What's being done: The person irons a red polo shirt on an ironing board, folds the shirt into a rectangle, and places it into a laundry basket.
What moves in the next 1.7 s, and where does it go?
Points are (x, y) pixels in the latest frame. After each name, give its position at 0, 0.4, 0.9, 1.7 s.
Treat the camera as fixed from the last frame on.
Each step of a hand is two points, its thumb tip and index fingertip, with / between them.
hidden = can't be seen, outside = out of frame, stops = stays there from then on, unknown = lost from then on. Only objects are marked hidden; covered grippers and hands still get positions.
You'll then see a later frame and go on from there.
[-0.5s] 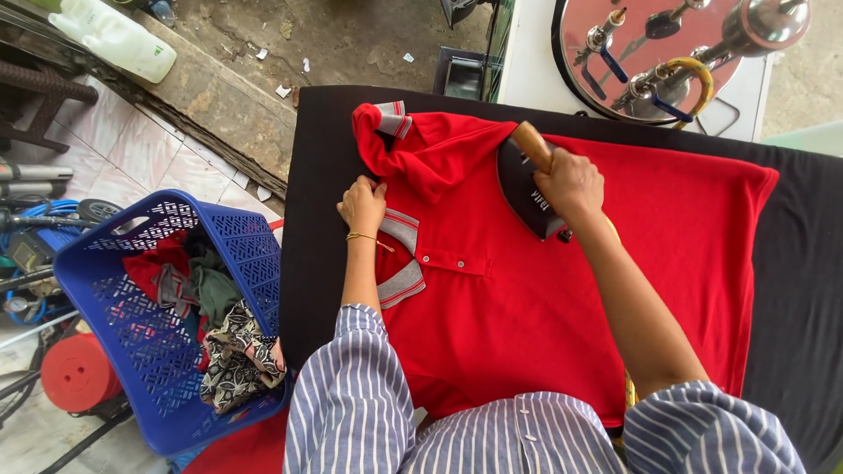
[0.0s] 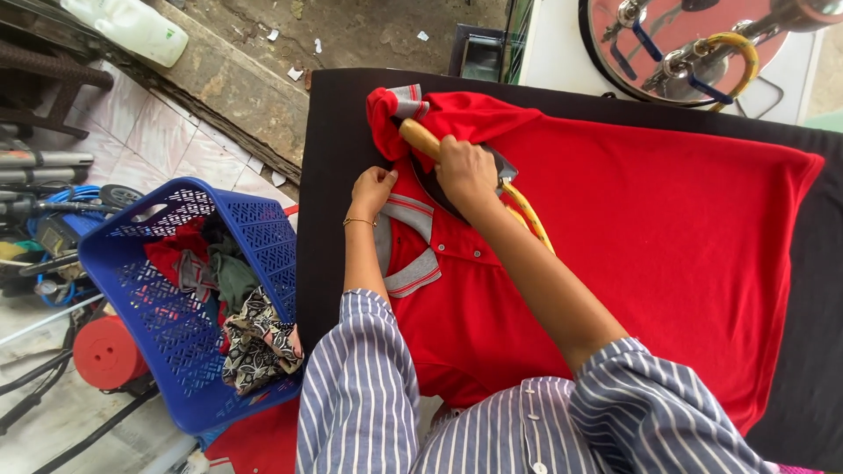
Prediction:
black steam iron with wooden handle: (457, 171) (490, 212) (743, 231) (713, 342)
left hand: (397, 173)/(391, 177) (389, 169)/(389, 172) (379, 202)/(369, 191) (390, 290)/(379, 282)
right hand: (440, 170)/(450, 160) (479, 212)/(486, 208) (767, 219)/(779, 223) (731, 345)/(742, 349)

